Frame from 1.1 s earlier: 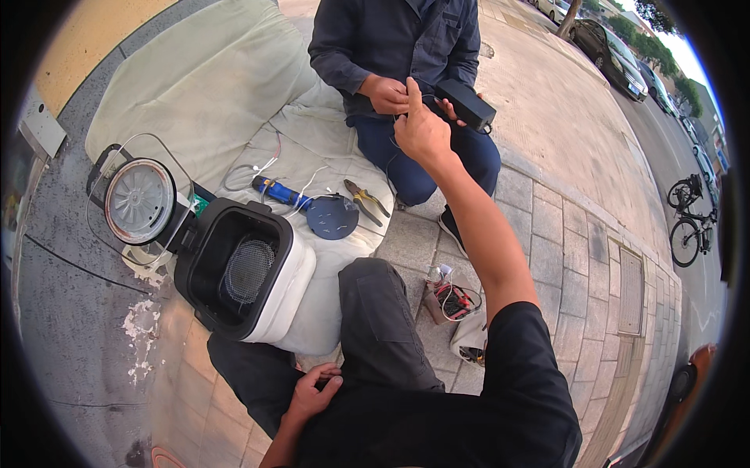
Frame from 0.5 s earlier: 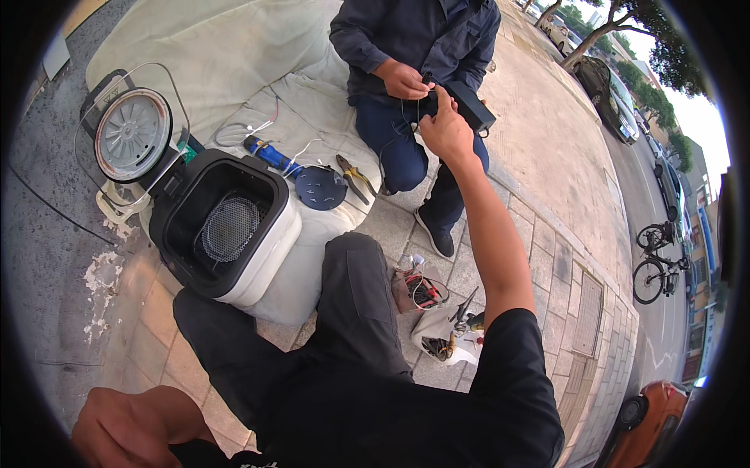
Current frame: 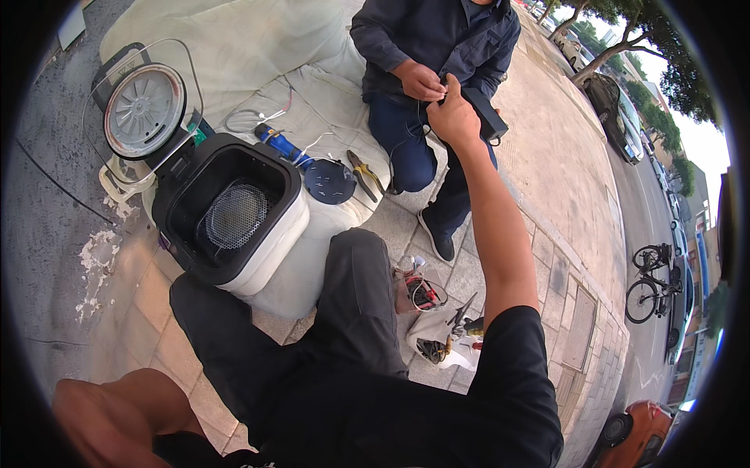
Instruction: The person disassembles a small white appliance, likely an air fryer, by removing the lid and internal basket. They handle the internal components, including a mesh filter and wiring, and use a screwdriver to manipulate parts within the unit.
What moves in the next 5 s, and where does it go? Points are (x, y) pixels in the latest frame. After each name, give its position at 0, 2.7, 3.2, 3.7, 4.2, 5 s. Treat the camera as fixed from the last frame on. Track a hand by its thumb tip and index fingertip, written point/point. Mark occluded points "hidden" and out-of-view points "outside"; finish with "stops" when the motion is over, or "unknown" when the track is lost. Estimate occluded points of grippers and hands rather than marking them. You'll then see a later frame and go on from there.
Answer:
right hand: (435, 103)/(452, 77) (351, 219)/(357, 199) (378, 221)/(371, 217) (363, 192)/(367, 196) (264, 221)/(240, 210) (264, 231)/(232, 206)

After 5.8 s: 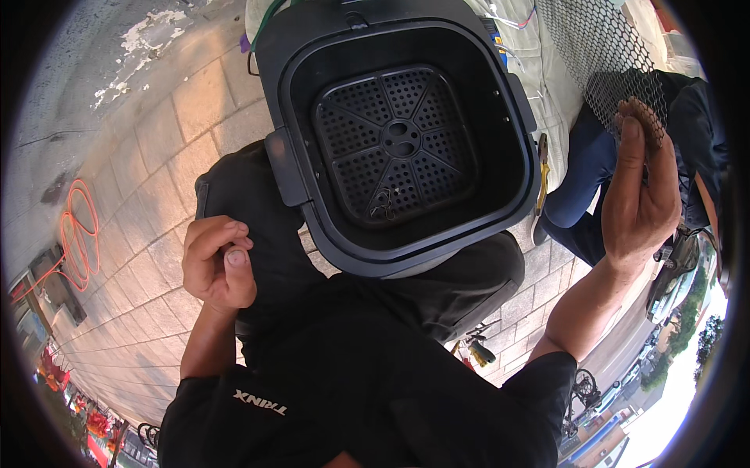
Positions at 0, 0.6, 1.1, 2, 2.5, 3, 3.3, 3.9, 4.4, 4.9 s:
round metal mesh filter: (601, 56) (556, 97) (543, 95) hidden hidden hidden hidden hidden hidden hidden
black perforated square tray: (398, 139) (398, 139) (398, 139) (398, 139) (398, 139) (394, 138) (395, 135) (414, 121) (460, 89) (536, 95)
left hand: (235, 248)/(232, 221) (225, 247)/(221, 217) (230, 244)/(226, 215) (240, 251)/(234, 223) (230, 263)/(223, 233) (225, 262)/(223, 227) (229, 261)/(227, 227) (238, 250)/(235, 227) (243, 250)/(241, 223) (245, 249)/(241, 225)
right hand: (626, 126)/(627, 108) (564, 137)/(568, 127) (552, 124)/(555, 112) (526, 87)/(520, 84) (425, 142)/(413, 127) (418, 132)/(421, 134) (421, 134)/(427, 130) (446, 122)/(451, 118) (493, 90)/(499, 79) (570, 115)/(565, 100)

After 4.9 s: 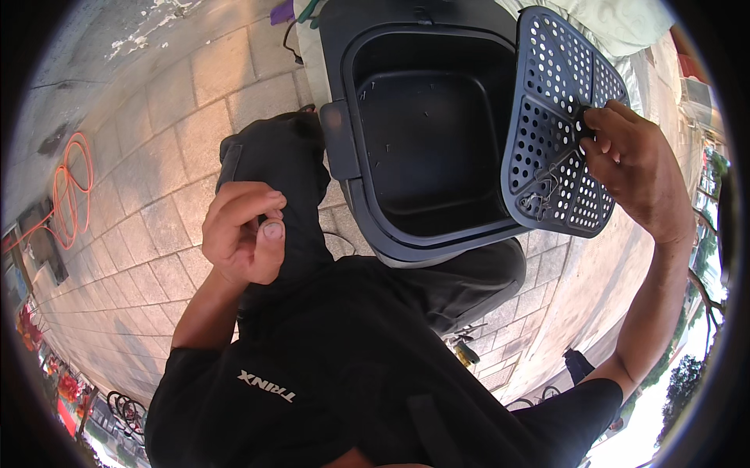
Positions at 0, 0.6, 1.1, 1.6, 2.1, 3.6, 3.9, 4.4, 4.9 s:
black perforated square tray: (573, 123) (588, 137) (582, 138) (603, 144) (592, 144) (545, 153) (544, 139) stops
left hand: (274, 218)/(274, 192) (275, 218)/(276, 190) (279, 217)/(280, 191) (272, 220)/(274, 194) (275, 217)/(279, 193) (302, 220)/(302, 195) (295, 224)/(294, 198) (274, 234)/(273, 206) (273, 235)/(269, 205)
right hand: (597, 146)/(595, 132) (609, 153)/(607, 139) (603, 153)/(601, 140) (620, 154)/(617, 143) (601, 151)/(604, 150) (557, 164)/(559, 151) (566, 136)/(567, 125) (451, 100)/(451, 97) (448, 103)/(454, 102)

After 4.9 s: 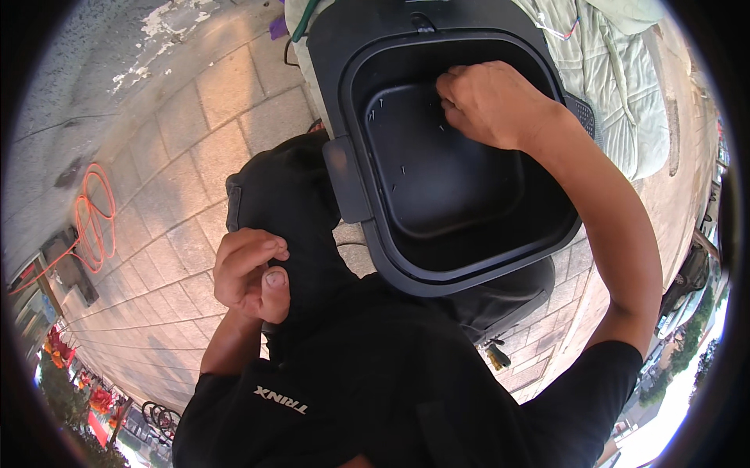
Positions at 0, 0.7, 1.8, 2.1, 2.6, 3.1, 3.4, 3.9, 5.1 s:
small silver screw: hidden (488, 89) (478, 219) (458, 310) hidden hidden hidden hidden hidden
left hand: (276, 270)/(268, 240) (287, 267)/(281, 236) (469, 187)/(496, 191) (500, 367)/(506, 324) (416, 337)/(399, 321) (518, 341)/(521, 333) (535, 350)/(533, 345) (540, 349)/(537, 351) (512, 376)/(515, 372)
right hand: (456, 101)/(464, 99) (505, 92)/(499, 85) (598, 265)/(596, 242) (615, 284)/(612, 252) (556, 288)/(550, 282) (528, 345)/(527, 338) (541, 374)/(542, 367) (517, 400)/(517, 395) (492, 365)/(497, 365)

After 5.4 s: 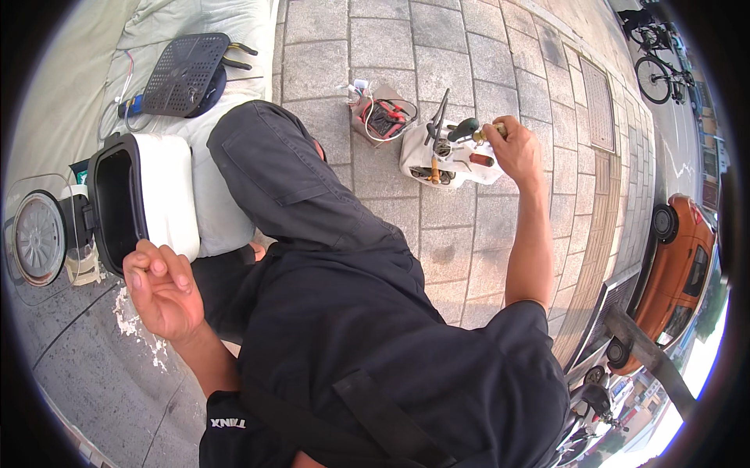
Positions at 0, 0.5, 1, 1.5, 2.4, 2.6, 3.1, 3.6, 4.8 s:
small silver screw: hidden hidden (112, 291) (109, 288) (132, 270) hidden hidden hidden hidden
yellow-handled screwdriver: (492, 131) (303, 153) (180, 237) (177, 246) (194, 250) (215, 200) (531, 136) (498, 143) hidden
left hand: (135, 277)/(145, 259) (136, 258)/(143, 240) (115, 305)/(108, 282) (114, 300)/(109, 281) (138, 281)/(129, 260) (177, 265)/(164, 241) (236, 223)/(239, 196) (244, 223)/(249, 193) (207, 254)/(215, 236)
right hand: (488, 129)/(496, 130) (386, 160)/(352, 118) (218, 223)/(206, 191) (225, 250)/(204, 218) (225, 243)/(217, 230) (260, 200)/(248, 186) (550, 131)/(552, 135) (509, 135)/(513, 137) (265, 79)/(275, 70)

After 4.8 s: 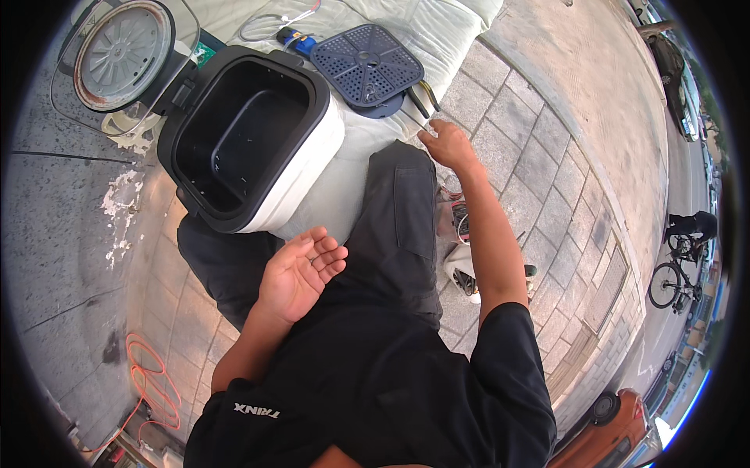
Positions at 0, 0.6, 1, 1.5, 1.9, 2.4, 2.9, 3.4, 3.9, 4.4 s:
blue electric screwdriver: (302, 44) (302, 44) (312, 43) (339, 66) (333, 75) (330, 79) (367, 133) (369, 139) (375, 144) (381, 134)
left hand: (305, 241)/(324, 232) (327, 233)/(346, 227) (334, 235)/(353, 229) (336, 237)/(354, 231) (344, 241)/(364, 238) (355, 191)/(374, 192) (367, 120)/(386, 136) (396, 142)/(405, 155) (404, 152)/(411, 162) (413, 150)/(423, 162)
right hand: (425, 131)/(432, 128) (418, 136)/(417, 141) (408, 129)/(409, 134) (375, 120)/(371, 126) (375, 133)/(364, 138) (411, 170)/(394, 173) (438, 274)/(422, 267) (429, 238)/(416, 248) (425, 244)/(410, 251) (434, 224)/(432, 214)

